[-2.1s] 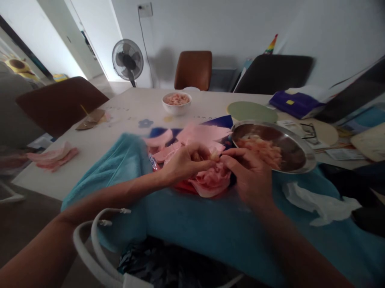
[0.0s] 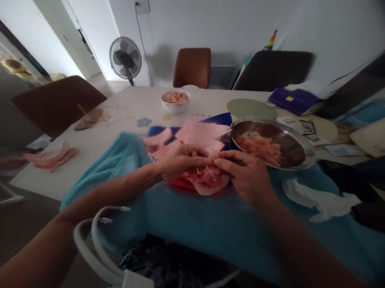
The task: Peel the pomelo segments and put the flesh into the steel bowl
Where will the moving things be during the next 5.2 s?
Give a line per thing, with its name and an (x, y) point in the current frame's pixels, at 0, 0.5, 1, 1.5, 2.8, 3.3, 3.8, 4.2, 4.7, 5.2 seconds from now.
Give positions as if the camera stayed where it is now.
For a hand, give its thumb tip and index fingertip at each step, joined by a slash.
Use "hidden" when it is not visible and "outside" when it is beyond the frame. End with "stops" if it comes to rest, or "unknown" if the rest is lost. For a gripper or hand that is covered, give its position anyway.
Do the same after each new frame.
partly peeled pomelo flesh: (212, 158) (212, 159) (209, 158) (202, 156) (208, 160) (208, 158) (208, 157) (198, 161) (201, 155) (205, 152)
left hand: (217, 163)/(211, 163) (216, 163)/(210, 165) (213, 163)/(210, 163) (214, 158)/(210, 157) (214, 165)/(210, 165) (209, 161)/(213, 160) (213, 156)/(209, 155) (212, 147)/(211, 159) (202, 163)/(213, 153) (210, 160)/(208, 156)
right hand: (213, 159)/(214, 159) (212, 159)/(215, 161) (225, 154)/(225, 156) (280, 129)/(274, 126) (211, 159)/(212, 162) (215, 160)/(217, 158) (213, 156)/(211, 154) (218, 152)/(222, 155) (276, 131)/(276, 131) (240, 144)/(233, 139)

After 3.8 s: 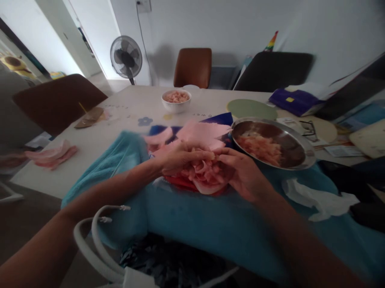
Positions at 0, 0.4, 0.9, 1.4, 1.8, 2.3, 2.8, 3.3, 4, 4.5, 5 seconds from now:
partly peeled pomelo flesh: (209, 156) (200, 160) (202, 155) (206, 151) (213, 154) (211, 157) (213, 156) (221, 148) (210, 153) (211, 158) (237, 146)
left hand: (214, 155)/(210, 155) (214, 146)/(212, 158) (203, 162)/(214, 152) (212, 159)/(210, 155) (215, 162)/(209, 160) (214, 163)/(213, 163) (217, 158)/(214, 160) (212, 153)/(210, 152) (216, 158)/(210, 152) (209, 163)/(213, 158) (235, 146)/(234, 146)
right hand: (215, 156)/(212, 153) (219, 151)/(223, 154) (277, 131)/(276, 132) (241, 143)/(234, 139) (216, 159)/(213, 149) (218, 155)/(213, 155) (226, 147)/(224, 148) (225, 146)/(224, 144) (213, 153)/(213, 153) (210, 156)/(211, 161) (247, 137)/(244, 146)

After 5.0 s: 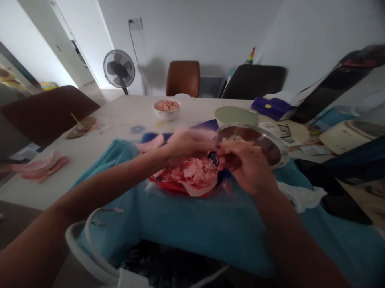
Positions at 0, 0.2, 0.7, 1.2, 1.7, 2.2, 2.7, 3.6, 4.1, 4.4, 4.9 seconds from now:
partly peeled pomelo flesh: (219, 149) (267, 135) (267, 132) hidden hidden hidden (283, 126) (289, 127) (271, 129) (249, 134) (221, 146)
left hand: (218, 149)/(217, 149) (245, 139)/(246, 142) (239, 136)/(244, 135) (233, 126)/(244, 128) (236, 134)/(254, 133) (228, 139)/(241, 144) (249, 133)/(265, 127) (249, 139)/(258, 133) (184, 156)/(209, 154) (201, 151)/(211, 144) (225, 150)/(224, 150)
right hand: (226, 141)/(225, 149) (268, 126)/(274, 126) (270, 131)/(266, 126) (254, 131)/(251, 127) (231, 142)/(229, 130) (235, 135)/(237, 131) (292, 122)/(282, 127) (302, 123)/(292, 127) (280, 125)/(274, 127) (250, 136)/(252, 130) (222, 152)/(221, 144)

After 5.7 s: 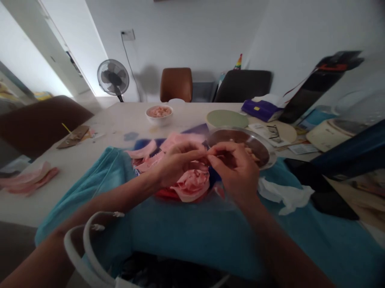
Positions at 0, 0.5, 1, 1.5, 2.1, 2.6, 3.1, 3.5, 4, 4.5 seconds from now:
partly peeled pomelo flesh: (208, 153) (214, 149) (216, 147) (219, 146) (231, 139) (220, 146) (208, 151) (209, 154) stops
left hand: (209, 151)/(205, 154) (202, 152)/(206, 150) (201, 150)/(206, 149) (203, 150)/(207, 147) (228, 137)/(229, 133) (220, 152)/(225, 143) (207, 156)/(211, 153) (208, 160)/(212, 157) (209, 153)/(212, 154) (204, 144)/(206, 149)
right hand: (211, 154)/(212, 152) (217, 148)/(217, 152) (217, 145)/(217, 150) (221, 142)/(221, 148) (234, 136)/(232, 140) (221, 142)/(222, 144) (209, 148)/(207, 151) (206, 154)/(207, 152) (209, 153)/(208, 154) (210, 152)/(211, 155)

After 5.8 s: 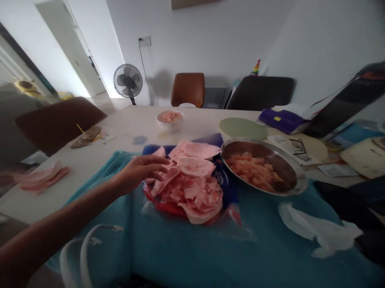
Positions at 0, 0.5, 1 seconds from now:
pink pomelo segment with membrane: (167, 168) (167, 168) (158, 168)
left hand: (166, 165)/(169, 164) (149, 154)/(152, 152) (172, 186)/(171, 170)

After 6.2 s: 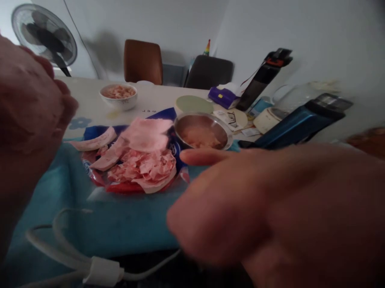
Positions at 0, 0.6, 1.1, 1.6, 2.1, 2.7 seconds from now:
pink pomelo segment with membrane: hidden hidden hidden (126, 136) (145, 139) (143, 142)

